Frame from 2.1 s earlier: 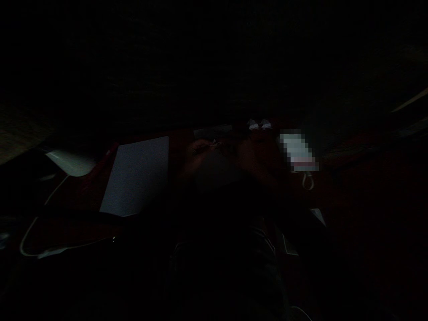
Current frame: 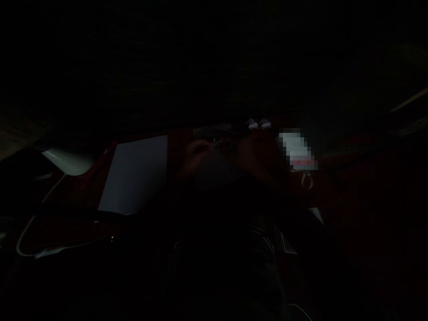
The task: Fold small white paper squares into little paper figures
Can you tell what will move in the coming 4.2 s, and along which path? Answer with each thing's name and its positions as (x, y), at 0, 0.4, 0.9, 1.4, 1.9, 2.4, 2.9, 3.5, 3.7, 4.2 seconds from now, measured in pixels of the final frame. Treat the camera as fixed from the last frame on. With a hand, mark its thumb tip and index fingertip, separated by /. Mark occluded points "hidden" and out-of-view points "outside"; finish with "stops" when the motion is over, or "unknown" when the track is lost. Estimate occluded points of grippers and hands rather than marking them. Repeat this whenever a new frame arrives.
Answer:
right hand: (214, 145)/(212, 141) (214, 145)/(212, 143) (217, 146)/(213, 143) (216, 147)/(214, 142) (214, 149)/(215, 147) (215, 141)/(220, 147) (214, 141)/(219, 143) (216, 139)/(223, 147) stops

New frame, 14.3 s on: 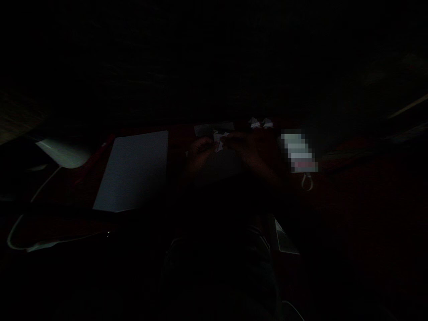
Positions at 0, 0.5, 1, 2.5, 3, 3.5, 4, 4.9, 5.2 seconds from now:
left hand: (220, 142)/(213, 147) (223, 146)/(215, 147) (220, 145)/(213, 143) (219, 141)/(214, 145) (218, 141)/(210, 148) (218, 142)/(210, 147) (216, 142)/(210, 148) (219, 142)/(214, 143) (207, 128)/(210, 140)
right hand: (216, 136)/(225, 146) (215, 135)/(224, 144) (217, 137)/(225, 142) (218, 138)/(225, 145) (215, 140)/(224, 146) (217, 139)/(224, 145) (217, 147)/(222, 147) (215, 146)/(221, 148) (216, 141)/(221, 145)

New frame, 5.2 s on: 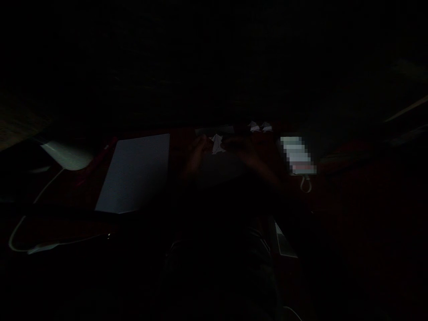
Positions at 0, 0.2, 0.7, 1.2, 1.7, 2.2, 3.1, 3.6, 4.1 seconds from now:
left hand: (208, 131)/(211, 143) (215, 140)/(211, 146) (214, 142)/(209, 144) (215, 152)/(219, 153) (214, 156)/(222, 158) (215, 159)/(222, 162) (214, 163)/(219, 163) stops
right hand: (216, 144)/(221, 148) (218, 140)/(226, 145) (218, 145)/(223, 147) (224, 155)/(222, 154) (238, 144)/(235, 145) (227, 150)/(226, 150) (228, 162)/(221, 160) (226, 161)/(220, 160) (245, 133)/(253, 127)

